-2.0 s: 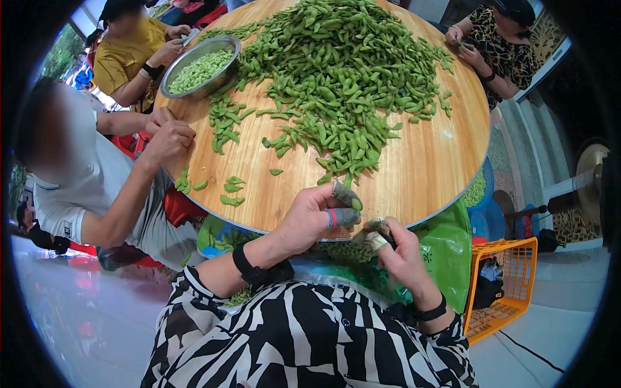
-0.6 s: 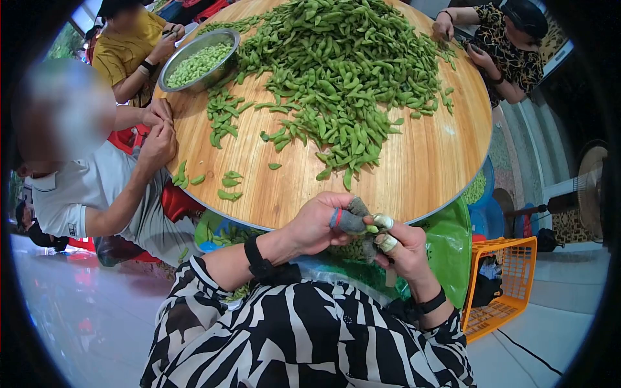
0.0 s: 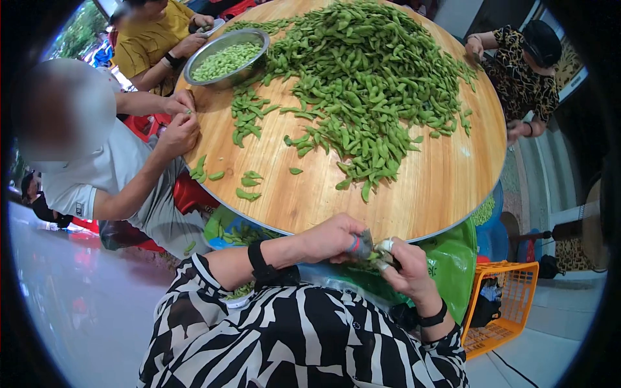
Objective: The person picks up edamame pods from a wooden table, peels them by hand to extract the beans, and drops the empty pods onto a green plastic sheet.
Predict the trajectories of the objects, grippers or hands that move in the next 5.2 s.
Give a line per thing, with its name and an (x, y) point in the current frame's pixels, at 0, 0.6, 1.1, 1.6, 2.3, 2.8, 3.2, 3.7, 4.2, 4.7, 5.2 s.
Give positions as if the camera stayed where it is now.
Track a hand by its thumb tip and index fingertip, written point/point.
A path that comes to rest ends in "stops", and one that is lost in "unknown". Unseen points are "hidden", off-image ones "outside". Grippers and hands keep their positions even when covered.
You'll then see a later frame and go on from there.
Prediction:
green edamame pod: hidden hidden hidden hidden (302, 165) (328, 177) (379, 208) (384, 210) (391, 213) (389, 221) (387, 222)
left hand: (367, 247)/(364, 252) (345, 240)/(349, 230) (203, 204)/(204, 192) (309, 154)/(305, 147) (289, 160)/(296, 151) (320, 176)/(317, 173) (372, 205)/(372, 202) (373, 213)/(374, 203) (377, 216)/(380, 206) (379, 217)/(384, 213) (378, 227)/(381, 221)
right hand: (382, 264)/(381, 250) (384, 265)/(384, 254) (405, 234)/(392, 234) (399, 235)/(384, 234) (383, 237)/(368, 224) (381, 232)/(366, 215) (391, 228)/(375, 207) (393, 231)/(381, 206) (397, 233)/(384, 211) (399, 232)/(386, 213) (395, 237)/(382, 219)

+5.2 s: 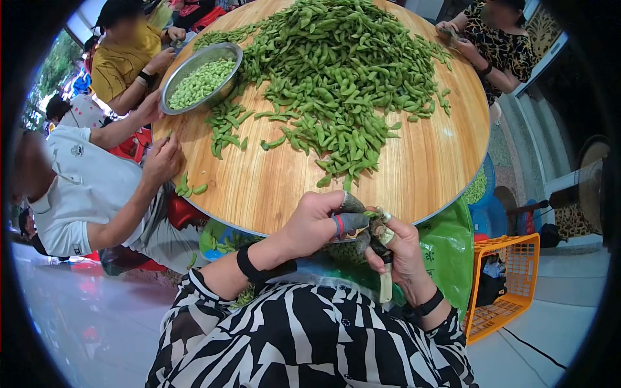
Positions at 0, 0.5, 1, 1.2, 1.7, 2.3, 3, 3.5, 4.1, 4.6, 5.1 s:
small knife with pale handle: (385, 258) (387, 256) (393, 265) (391, 265) (392, 255) (383, 240) (372, 250) (377, 253) (386, 260) (396, 262) (411, 253)
green edamame pod: (370, 214) (372, 231) (375, 240) (375, 242) hidden hidden hidden hidden hidden hidden hidden
green edamame pod: hidden hidden hidden hidden hidden hidden (360, 208) (363, 207) (358, 221) (382, 221) (393, 233)
left hand: (360, 220)/(363, 214) (364, 235)/(366, 234) (372, 245)/(375, 234) (365, 245)/(374, 236) (365, 259)/(377, 243) (256, 121)/(256, 116) (354, 213)/(358, 208) (356, 213)/(360, 204) (355, 227)/(360, 212) (369, 224)/(371, 227) (383, 235)/(384, 239)
right hand: (380, 228)/(365, 211) (383, 227)/(379, 228) (386, 238)/(380, 239) (384, 240)/(381, 244) (386, 253)/(384, 250) (384, 211)/(370, 205) (375, 217)/(358, 196) (376, 223)/(361, 204) (380, 228)/(360, 215) (390, 239)/(375, 222) (401, 235)/(398, 233)

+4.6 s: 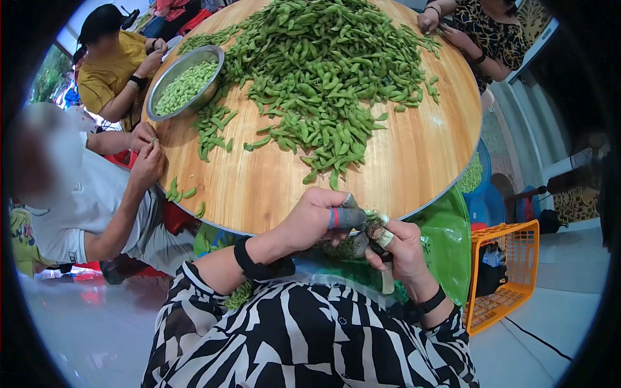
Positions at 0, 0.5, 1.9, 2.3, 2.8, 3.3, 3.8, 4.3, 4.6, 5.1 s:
small knife with pale handle: (385, 257) (402, 247) (393, 264) (389, 265) (394, 265) (397, 266) (400, 265) (398, 261) (398, 261) (396, 252)
green edamame pod: (369, 215) (382, 226) (370, 240) (372, 239) (376, 231) (379, 227) (381, 234) (380, 245) (380, 252) (375, 255)
left hand: (355, 219)/(358, 222) (371, 230)/(372, 233) (364, 248)/(373, 230) (366, 246)/(375, 229) (370, 241)/(376, 232) (375, 234)/(378, 226) (374, 236)/(379, 232) (374, 246)/(380, 244) (375, 253)/(381, 251) (357, 256)/(374, 253)
right hand: (377, 233)/(362, 217) (390, 229)/(387, 227) (385, 237)/(375, 236) (381, 239)/(375, 240) (390, 242)/(378, 220) (391, 244)/(377, 221) (393, 243)/(378, 226) (386, 247)/(380, 233) (385, 252)/(380, 242) (390, 258)/(388, 247)

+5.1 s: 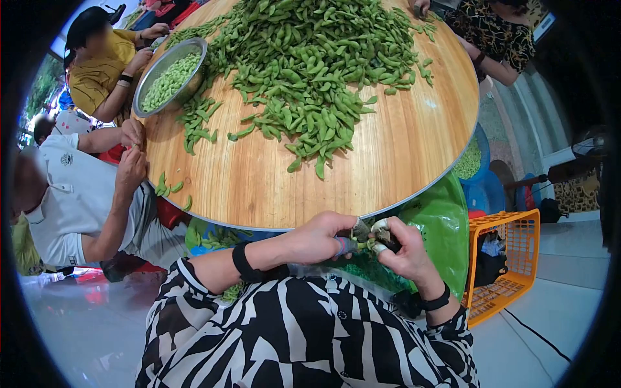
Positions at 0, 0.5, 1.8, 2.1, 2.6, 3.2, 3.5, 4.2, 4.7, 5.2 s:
small knife with pale handle: (386, 242) (385, 245) (374, 247) (370, 229) (363, 233) (368, 237) (375, 241) (373, 243) (380, 251) (380, 253)
green edamame pod: hidden hidden hidden hidden (347, 183) (352, 188) (356, 199) (357, 199) (356, 206) (365, 206)
left hand: (345, 247)/(363, 244) (345, 246)/(366, 230) (279, 132)/(281, 124) (318, 161)/(320, 159) (335, 190)/(346, 181) (342, 192)/(349, 184) (345, 201)/(353, 194) (346, 201)/(351, 191) (347, 212)/(346, 204) (353, 209)/(353, 209)
right hand: (380, 250)/(377, 238) (378, 251)/(376, 238) (380, 212)/(358, 207) (373, 194)/(354, 175) (362, 197)/(343, 177) (361, 206)/(347, 183) (371, 210)/(351, 191) (368, 212)/(351, 192) (374, 212)/(354, 196) (374, 222)/(355, 201)

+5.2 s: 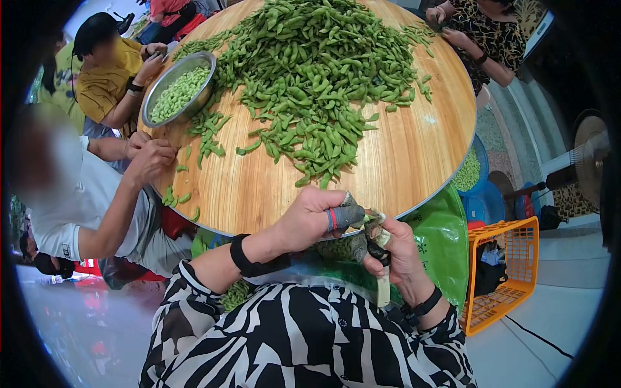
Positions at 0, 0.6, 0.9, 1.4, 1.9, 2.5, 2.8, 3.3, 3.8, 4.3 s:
small knife with pale handle: (382, 261) (390, 266) (394, 255) (389, 262) (379, 260) (372, 247) (368, 247) (372, 249) (376, 258) (378, 261)
green edamame pod: (368, 217) (372, 243) (374, 254) hidden hidden hidden hidden hidden hidden hidden
green edamame pod: hidden hidden hidden hidden hidden (327, 168) (355, 197) (359, 205) (357, 216) (367, 217)
left hand: (357, 220)/(357, 221) (371, 245)/(374, 231) (362, 255)/(373, 240) (334, 253)/(339, 239) (283, 136)/(278, 130) (318, 176)/(320, 168) (346, 204)/(351, 194) (348, 208)/(350, 200) (348, 222)/(343, 213) (348, 224)/(359, 210)
right hand: (376, 232)/(358, 213) (381, 245)/(374, 244) (384, 257)/(382, 254) (378, 242)/(370, 238) (383, 231)/(368, 223) (372, 216)/(353, 197) (371, 215)/(354, 192) (372, 217)/(355, 198) (375, 222)/(354, 205) (378, 227)/(357, 207)

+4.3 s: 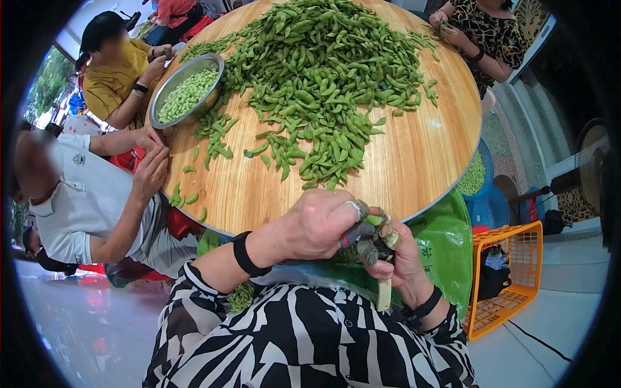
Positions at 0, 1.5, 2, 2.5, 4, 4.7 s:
small knife with pale handle: (384, 264) (381, 249) (376, 254) (381, 245) (381, 253) (384, 255)
green edamame pod: (374, 220) (365, 231) (306, 239) hidden hidden hidden
left hand: (355, 228)/(366, 214) (351, 241)/(356, 225) (292, 242)/(301, 231) (252, 255)/(259, 247) (355, 213)/(361, 207) (355, 218)/(363, 210)
right hand: (384, 230)/(364, 210) (362, 247)/(369, 240) (366, 259)/(372, 251) (370, 246)/(369, 247) (385, 215)/(364, 199) (385, 222)/(367, 201)

